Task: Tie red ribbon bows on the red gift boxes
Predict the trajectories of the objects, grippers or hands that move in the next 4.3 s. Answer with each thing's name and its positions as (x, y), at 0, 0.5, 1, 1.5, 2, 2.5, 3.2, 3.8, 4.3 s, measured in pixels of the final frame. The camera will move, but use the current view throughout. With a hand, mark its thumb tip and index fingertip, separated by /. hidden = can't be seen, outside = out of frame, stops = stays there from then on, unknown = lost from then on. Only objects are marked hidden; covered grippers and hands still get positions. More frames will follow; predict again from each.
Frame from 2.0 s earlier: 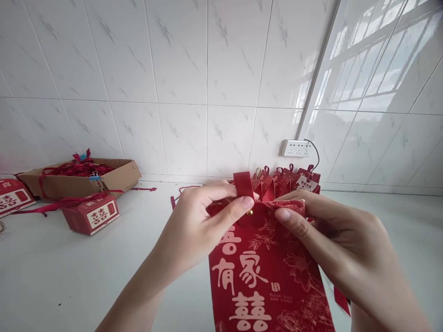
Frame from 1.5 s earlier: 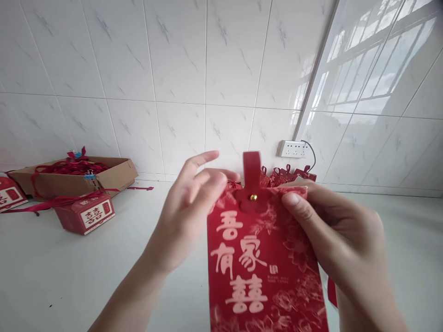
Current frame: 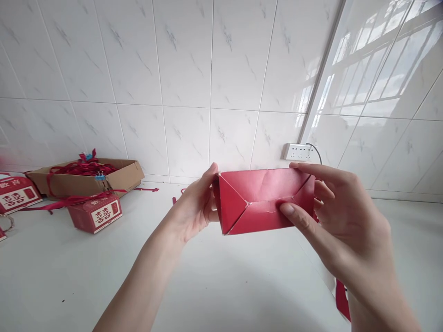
triangular red gift box with loop handle: (265, 200) (264, 197) (257, 169) (256, 163) (265, 200) (263, 198) (243, 175) (258, 173) (269, 166)
left hand: (219, 164)/(233, 187) (222, 165)/(229, 188) (239, 174)/(228, 153) (255, 195)/(246, 166) (273, 250)/(264, 173) (260, 219)/(278, 183) (211, 167)/(205, 139) (253, 193)/(247, 162) (279, 231)/(270, 178)
right hand: (286, 205)/(294, 169) (278, 212)/(293, 166) (291, 175)/(253, 174) (258, 196)/(249, 182) (290, 173)/(290, 213) (287, 172)/(278, 193) (262, 187)/(245, 200) (276, 186)/(276, 162) (294, 179)/(273, 172)

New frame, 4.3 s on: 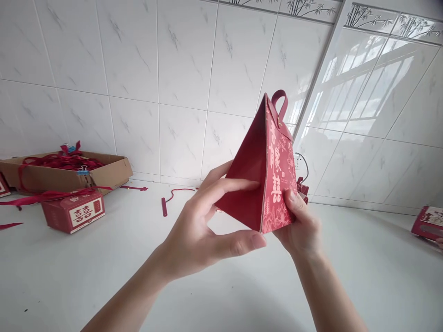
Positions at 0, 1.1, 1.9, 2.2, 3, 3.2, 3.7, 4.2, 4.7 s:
triangular red gift box with loop handle: (262, 172) (264, 177) (268, 182) (267, 182) (262, 183) (259, 181) (254, 184) (268, 196) (270, 188)
left hand: (269, 236)/(263, 184) (264, 243)/(260, 205) (264, 245)/(272, 197) (268, 241)/(271, 199) (265, 228)/(259, 195) (257, 224)/(253, 194) (239, 212)/(248, 177) (226, 195)/(235, 174) (260, 220)/(249, 157)
right hand: (284, 186)/(264, 178) (286, 198)/(272, 180) (284, 198)/(271, 185) (284, 198)/(269, 183) (282, 198)/(271, 191) (277, 196)/(266, 180) (259, 194)/(276, 163) (287, 184)/(284, 195) (285, 183)/(275, 183)

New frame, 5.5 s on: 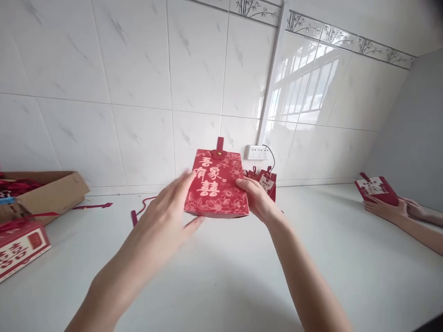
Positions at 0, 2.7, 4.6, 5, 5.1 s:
triangular red gift box with loop handle: (217, 184) (254, 200) stops
red gift box with ribbon bow: (19, 247) (84, 244) (192, 239) (189, 235) (188, 239)
left hand: (200, 210)/(196, 171) (78, 254)/(70, 234) (194, 261)/(174, 223) (191, 256)/(180, 220) (190, 254)/(181, 221)
right hand: (238, 177)/(225, 181) (190, 291)/(202, 308) (210, 229)/(200, 224) (202, 239)/(204, 226) (204, 233)/(209, 231)

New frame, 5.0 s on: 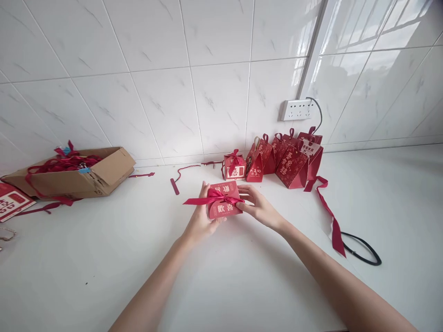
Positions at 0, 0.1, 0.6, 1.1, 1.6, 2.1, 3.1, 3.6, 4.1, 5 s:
red gift box with ribbon bow: (224, 200) (223, 203) (224, 200) (234, 199) (233, 201) (232, 201) (227, 205) (226, 206) stops
left hand: (226, 217)/(213, 187) (225, 216)/(214, 188) (210, 201)/(212, 204) (228, 222)/(223, 230) (215, 201)/(212, 213) (228, 216)/(217, 195) (214, 202)/(215, 207) (211, 202)/(214, 202) (215, 203)/(215, 205) (232, 217)/(213, 189)
right hand: (237, 204)/(237, 193) (238, 199)/(242, 198) (240, 194)/(247, 204) (249, 185)/(251, 196) (249, 186)/(251, 198) (243, 198)/(251, 202) (240, 200)/(250, 209) (242, 199)/(251, 206) (243, 196)/(249, 205) (242, 194)/(248, 205)

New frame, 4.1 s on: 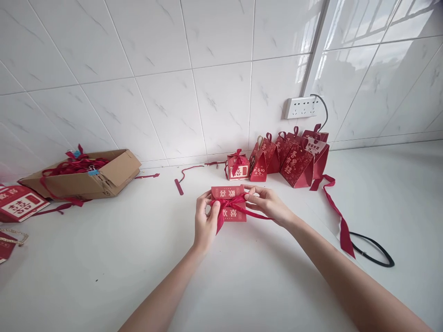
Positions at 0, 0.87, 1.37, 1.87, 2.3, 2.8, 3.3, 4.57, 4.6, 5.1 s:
red gift box with ribbon bow: (228, 204) (227, 205) (240, 198) (230, 198) (228, 196) (228, 197) (232, 197) (244, 200) stops
left hand: (217, 200)/(217, 202) (234, 213)/(215, 186) (241, 198)/(225, 186) (234, 196)/(214, 186) (231, 193)/(213, 186) (231, 193)/(212, 186) (235, 196)/(216, 186) (228, 196)/(229, 202) (228, 196)/(229, 202) (235, 198)/(228, 201)
right hand: (245, 192)/(251, 201) (243, 190)/(249, 201) (251, 186)/(255, 195) unknown

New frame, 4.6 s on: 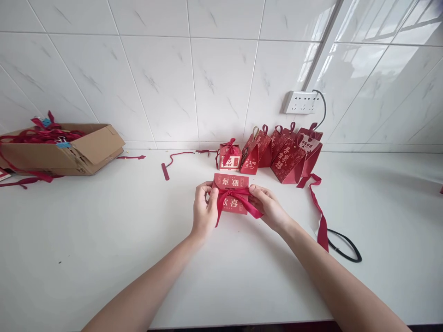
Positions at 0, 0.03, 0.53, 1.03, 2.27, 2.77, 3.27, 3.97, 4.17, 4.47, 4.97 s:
red gift box with ribbon bow: (231, 194) (231, 194) (232, 196) (228, 194) (225, 196) (225, 195) (278, 207) stops
left hand: (216, 188)/(216, 194) (216, 188)/(216, 194) (222, 190)/(215, 194) (230, 198)/(217, 175) (231, 200)/(214, 179) (233, 194)/(216, 180) (290, 204)/(262, 185) (290, 204)/(265, 184) (287, 206)/(264, 183) (287, 210)/(265, 187) (282, 212)/(262, 189)
right hand: (248, 187)/(246, 197) (248, 187)/(246, 197) (251, 184)/(247, 195) (243, 199)/(249, 200) (239, 197)/(242, 201) (243, 213)/(248, 218) (296, 239)/(302, 251) (294, 199)/(299, 208) (301, 203)/(301, 212) (298, 212)/(301, 222) (308, 200)/(303, 210)

